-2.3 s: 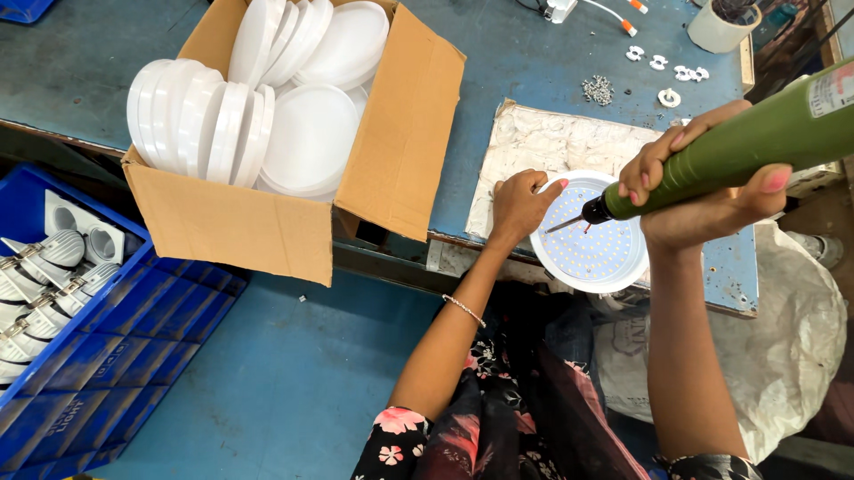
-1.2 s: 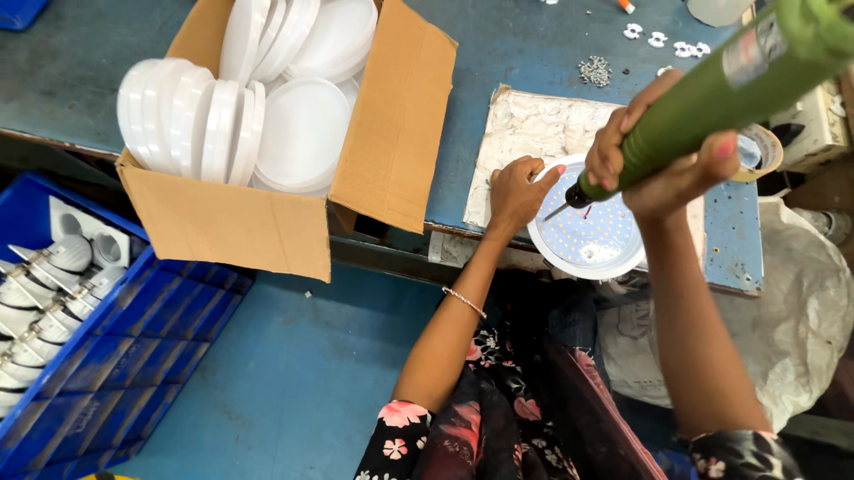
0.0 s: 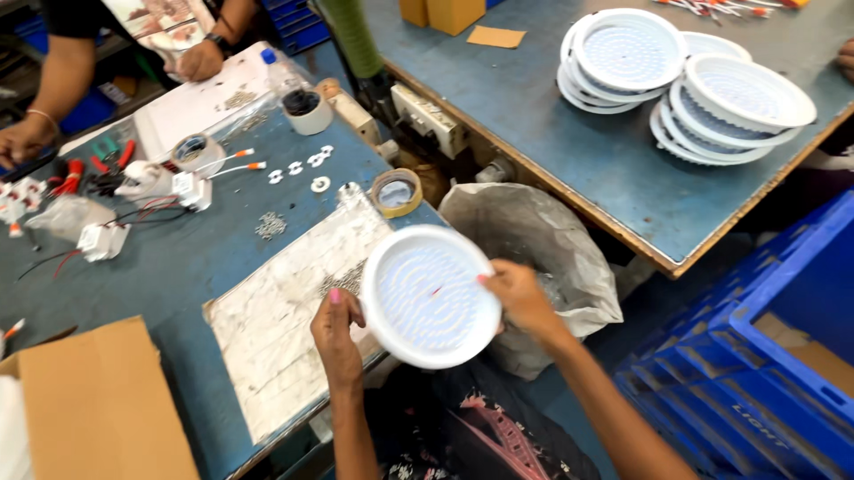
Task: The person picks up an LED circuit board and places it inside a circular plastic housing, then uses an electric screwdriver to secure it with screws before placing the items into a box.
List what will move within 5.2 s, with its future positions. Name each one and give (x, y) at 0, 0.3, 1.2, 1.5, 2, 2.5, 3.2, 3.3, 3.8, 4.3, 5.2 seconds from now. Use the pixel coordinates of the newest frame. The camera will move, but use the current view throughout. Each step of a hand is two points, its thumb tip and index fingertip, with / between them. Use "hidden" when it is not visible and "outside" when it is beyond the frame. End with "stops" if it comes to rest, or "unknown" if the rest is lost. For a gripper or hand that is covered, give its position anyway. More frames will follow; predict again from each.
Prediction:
round white LED light housing: (430, 296) (722, 92) (770, 24) (784, 37) (784, 37) (784, 37) (784, 37) (784, 37) (784, 37) hidden hidden
round white LED light housing: (628, 51) (628, 51) (628, 51) (628, 51) (628, 53) (622, 39) (730, 24) (712, 31) (423, 279) (311, 350) (309, 351)
left hand: (333, 295)/(355, 318) (372, 286)/(384, 313) (384, 289)/(389, 313) (385, 291)/(388, 317) (381, 294)/(387, 316) (387, 299)/(393, 318) (607, 202)/(588, 186) (589, 200)/(575, 188) (367, 300)/(362, 269) (284, 366)/(262, 336) (287, 366)/(262, 339)
right hand: (483, 277)/(477, 276) (753, 156)/(748, 162) (805, 41)/(794, 42) (787, 21)/(787, 38) (662, 28)/(676, 38) (675, 11)/(682, 14) (780, 35)/(775, 34) (766, 31)/(767, 40) (459, 227)/(463, 230) (347, 299)/(364, 307) (346, 303)/(364, 308)

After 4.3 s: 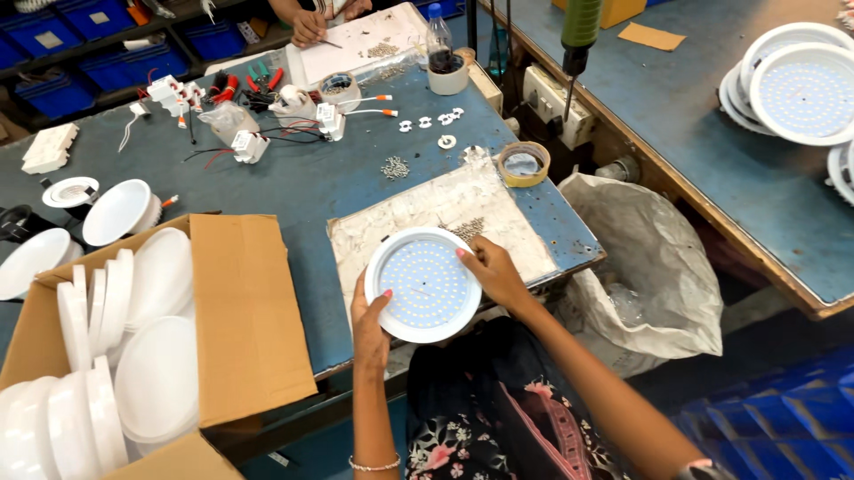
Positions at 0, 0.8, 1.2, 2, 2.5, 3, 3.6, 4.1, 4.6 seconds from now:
round white LED light housing: (423, 284) (419, 286) (423, 282) (428, 284) (466, 269) stops
cardboard box of white diffuser covers: (140, 353) (140, 353) (140, 353) (140, 353) (140, 353) (115, 369) (124, 422) (285, 413) (765, 322)
left hand: (391, 293)/(375, 263) (392, 295)/(373, 267) (392, 293)/(373, 266) (378, 295)/(351, 270) outside (77, 479)/(70, 474) outside outside (618, 469)/(532, 362)
right hand: (458, 251)/(470, 264) (454, 256)/(467, 266) (455, 254)/(471, 263) (451, 258)/(457, 263) (372, 258)/(379, 253) (201, 331)/(234, 300) (269, 389)/(275, 319) (427, 404)/(410, 299) outside

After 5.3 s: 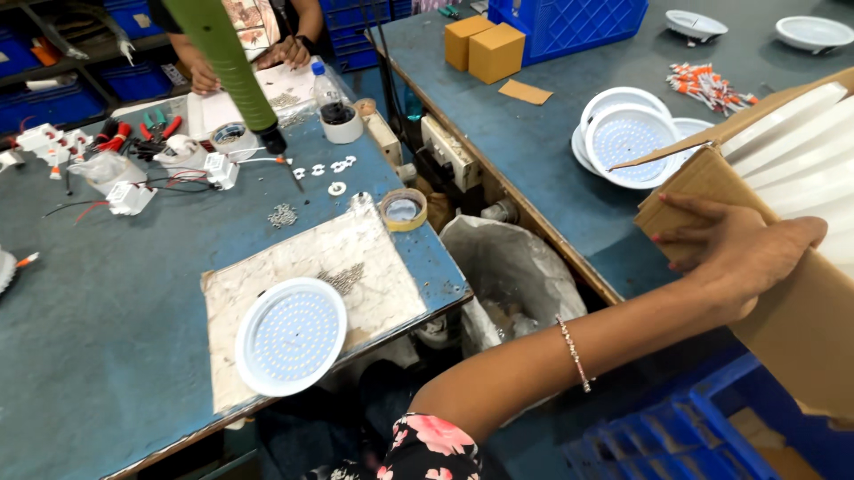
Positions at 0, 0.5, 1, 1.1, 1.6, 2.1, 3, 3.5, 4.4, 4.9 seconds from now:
cardboard box of white diffuser covers: (781, 220) (818, 183) (840, 170) (848, 171) outside (849, 175) (850, 129) (850, 129) hidden hidden
round white LED light housing: (691, 211) (691, 211) (691, 211) (691, 211) (691, 211) (691, 211) (761, 298) (731, 300) (671, 281) (670, 243)
round white LED light housing: hidden hidden hidden hidden hidden (670, 239) (682, 226) (692, 224) (569, 199) (569, 185)
left hand: (817, 229)/(657, 206) (832, 191)/(681, 176) (825, 183)/(679, 172) (837, 180)/(686, 170) (817, 186)/(679, 182) (777, 188)/(687, 162) (736, 318)/(758, 284) (672, 244)/(633, 223) (536, 206)/(528, 207) (545, 184)/(500, 188)
right hand: (796, 269)/(689, 175) (821, 193)/(712, 174) (853, 190)/(764, 169) outside/(810, 167) outside outside (799, 329)/(806, 333) (778, 297)/(776, 306) (724, 289)/(723, 307) (726, 273)/(722, 279)

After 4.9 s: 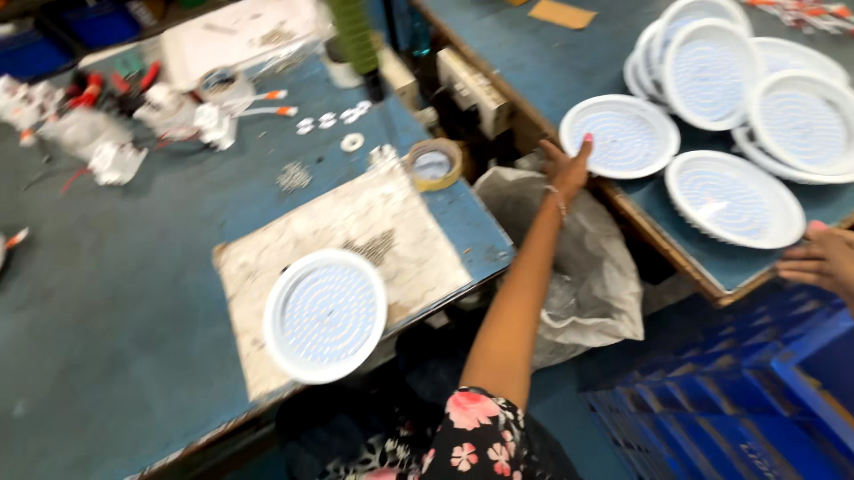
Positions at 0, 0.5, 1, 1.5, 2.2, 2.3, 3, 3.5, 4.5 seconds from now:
round white LED light housing: (619, 136) (540, 167) stops
left hand: (591, 136)/(535, 141) (397, 348)/(399, 331) (284, 324)/(269, 306) (296, 325)/(275, 295) (293, 321)/(280, 294) (293, 321)/(280, 293) (315, 344)/(281, 290) (295, 315)/(286, 298) (312, 339)/(288, 295)

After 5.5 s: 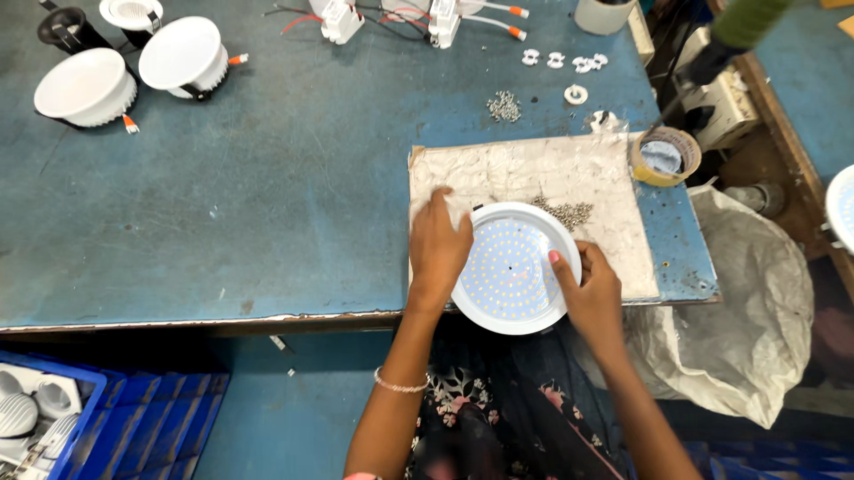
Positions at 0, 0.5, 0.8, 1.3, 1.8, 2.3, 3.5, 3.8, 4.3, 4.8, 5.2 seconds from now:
green electric screwdriver: (741, 27) (741, 27) (760, 55) (800, 111) (751, 143) (735, 139) (655, 83) (642, 95) (646, 84) outside outside
small metal screw: hidden hidden hidden hidden (547, 264) (536, 255) (528, 232) (526, 233) hidden hidden hidden
left hand: (468, 217)/(453, 193) (575, 203)/(568, 190) (572, 193)/(563, 178) (558, 208)/(560, 199) (553, 269)/(548, 219) (540, 257)/(542, 204) (521, 262)/(511, 217) (526, 272)/(511, 221) (522, 265)/(512, 229) (592, 194)/(579, 188) (583, 180)/(587, 178)
right hand: (554, 258)/(563, 251) outside unknown

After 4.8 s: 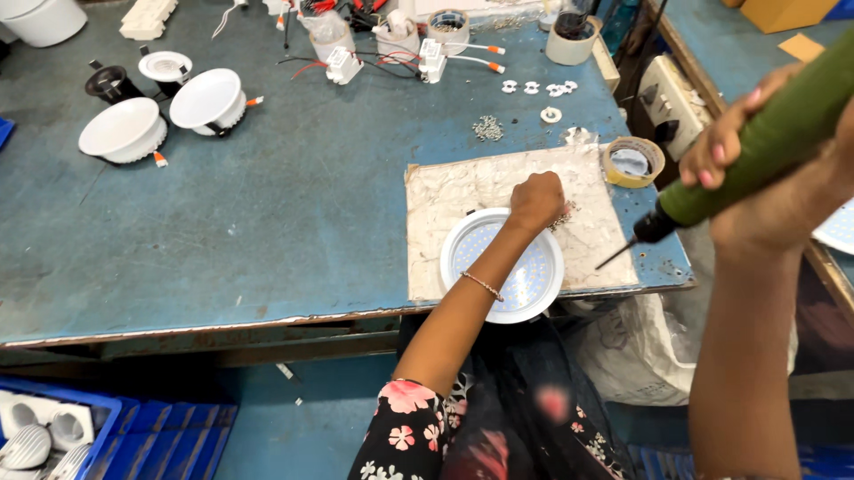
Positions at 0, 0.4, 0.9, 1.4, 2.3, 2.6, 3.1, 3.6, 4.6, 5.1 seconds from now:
green electric screwdriver: (767, 140) (788, 172) (771, 163) (713, 185) (690, 187) (693, 182) (686, 184) (676, 193) (655, 203) (653, 179)
left hand: (568, 206)/(555, 201) (560, 194)/(563, 193) (578, 191)/(569, 187) (548, 277)/(545, 250) (543, 279)/(530, 231) (544, 275)/(537, 235) (495, 286)/(448, 245) (489, 284)/(446, 242) (470, 266)/(448, 240) (469, 264)/(445, 239)
right hand: outside/(752, 145) outside/(758, 181) (828, 184)/(726, 186) (803, 207)/(704, 179) (788, 202)/(691, 177) (784, 200)/(689, 176) (776, 199)/(682, 174) (742, 199)/(662, 193) (672, 222)/(618, 203) (660, 207)/(610, 193)

